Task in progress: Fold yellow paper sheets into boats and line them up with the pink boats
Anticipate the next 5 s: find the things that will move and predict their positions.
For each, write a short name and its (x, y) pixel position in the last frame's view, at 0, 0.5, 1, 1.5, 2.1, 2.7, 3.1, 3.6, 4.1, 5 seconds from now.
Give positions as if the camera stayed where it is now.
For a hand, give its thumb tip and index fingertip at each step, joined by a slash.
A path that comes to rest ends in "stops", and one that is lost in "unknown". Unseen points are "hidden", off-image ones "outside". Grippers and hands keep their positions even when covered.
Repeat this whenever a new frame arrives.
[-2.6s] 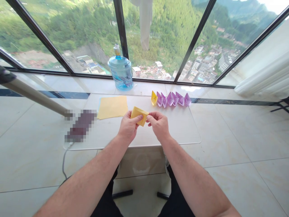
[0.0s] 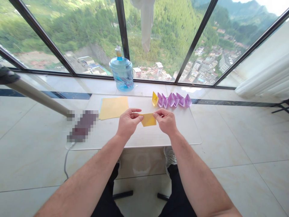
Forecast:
folded yellow paper: (149, 119) (148, 120) (145, 121) (149, 123) (143, 122) (143, 121) (144, 121) (144, 124) (145, 121) (144, 120)
left hand: (146, 116)/(142, 112) (143, 115)/(139, 116) (141, 113)/(138, 115) (148, 120)/(145, 117) (145, 118)/(141, 121) (145, 117)/(141, 120) (145, 115)/(141, 118) (146, 119)/(140, 121) (143, 116)/(138, 119) (149, 121)/(148, 118)
right hand: (155, 113)/(154, 116) (153, 114)/(152, 117) (151, 114)/(151, 118) (153, 116)/(153, 119) (151, 121)/(150, 119) (148, 121)/(151, 120) (149, 116)/(151, 113) (148, 119)/(149, 114) (147, 119)/(149, 122) (147, 120)/(150, 113)

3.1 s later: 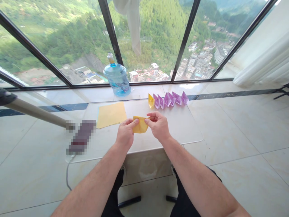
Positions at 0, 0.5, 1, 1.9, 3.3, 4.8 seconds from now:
left hand: (140, 119)/(138, 122) (142, 122)/(137, 125) (139, 120)/(135, 124) (145, 124)/(145, 121) (146, 123)/(143, 123) (150, 125)/(142, 121)
right hand: (145, 119)/(147, 116) (144, 123)/(145, 117) (144, 123)/(146, 125) (144, 124)/(146, 116) (144, 124)/(144, 124) (144, 120)/(144, 121)

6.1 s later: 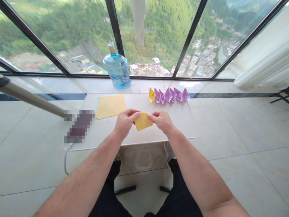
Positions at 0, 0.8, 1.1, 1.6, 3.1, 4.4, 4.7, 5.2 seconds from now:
left hand: (143, 114)/(140, 114) (141, 122)/(140, 116) (142, 122)/(140, 115) (142, 123)/(140, 113) (138, 117)/(135, 115) (140, 116)/(138, 118) (139, 116)/(137, 118) (141, 119)/(138, 113)
right hand: (148, 116)/(149, 119) (151, 125)/(151, 118) (150, 126)/(149, 117) (149, 126)/(148, 116) (151, 118)/(153, 115) (156, 116)/(157, 116) (155, 113)/(158, 116) (154, 116)/(157, 118)

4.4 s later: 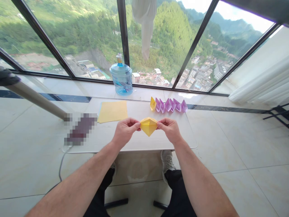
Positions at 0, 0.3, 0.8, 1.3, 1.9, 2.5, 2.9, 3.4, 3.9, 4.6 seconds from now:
folded yellow paper: (149, 126) (149, 125) (148, 128) (146, 132) (145, 130) (145, 131) (144, 131) (145, 131) (148, 135) (148, 132)
left hand: (142, 123)/(139, 125) (141, 123)/(139, 125) (143, 126)/(140, 119) (148, 129)/(147, 122) (147, 126)/(145, 121) (147, 126)/(143, 125) (146, 125)/(143, 124) (146, 126)/(143, 125) (147, 133)/(144, 134) (147, 130)/(144, 131)
right hand: (156, 124)/(157, 124) (156, 121)/(158, 124) (154, 124)/(157, 126) (148, 132)/(148, 132) (151, 126)/(153, 122) (149, 127)/(151, 125) (148, 127)/(149, 123) (149, 127)/(150, 127) (148, 130)/(149, 131) (145, 132)/(148, 127)

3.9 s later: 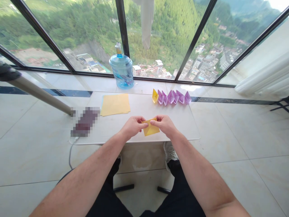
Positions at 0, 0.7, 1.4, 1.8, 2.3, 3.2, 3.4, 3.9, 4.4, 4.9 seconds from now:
folded yellow paper: (151, 127) (151, 124) (147, 115) (141, 111) (144, 113) (150, 114) stops
left hand: (149, 125)/(146, 126) (149, 122)/(146, 123) (149, 118)/(147, 116) (144, 114)/(142, 110) (143, 113)/(140, 112) (146, 117)/(144, 113) (145, 116)/(143, 113) (143, 114)/(141, 111) stops
right hand: (150, 122)/(152, 123) (147, 124)/(150, 119) (146, 121)/(149, 117) (149, 117)/(152, 113) (152, 116)/(156, 114) (156, 116)/(156, 114) (156, 116)/(157, 114) stops

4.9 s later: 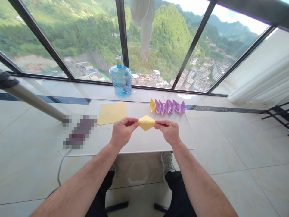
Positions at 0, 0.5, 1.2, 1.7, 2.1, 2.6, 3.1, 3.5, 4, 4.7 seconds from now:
folded yellow paper: (146, 123) (145, 125) (142, 128) stops
left hand: (140, 124)/(138, 121) (137, 124)/(137, 124) (147, 129)/(145, 128) (148, 129)/(145, 127) (147, 128)/(144, 127) (146, 127)/(145, 126) (142, 124)/(142, 122) (142, 124)/(142, 122) (142, 125)/(142, 122) (140, 123)/(140, 122)
right hand: (155, 125)/(155, 122) (154, 125)/(153, 124) (147, 129)/(148, 128) (147, 128)/(147, 129) (147, 128)/(147, 129) (147, 128)/(147, 129) (149, 128)/(148, 129) stops

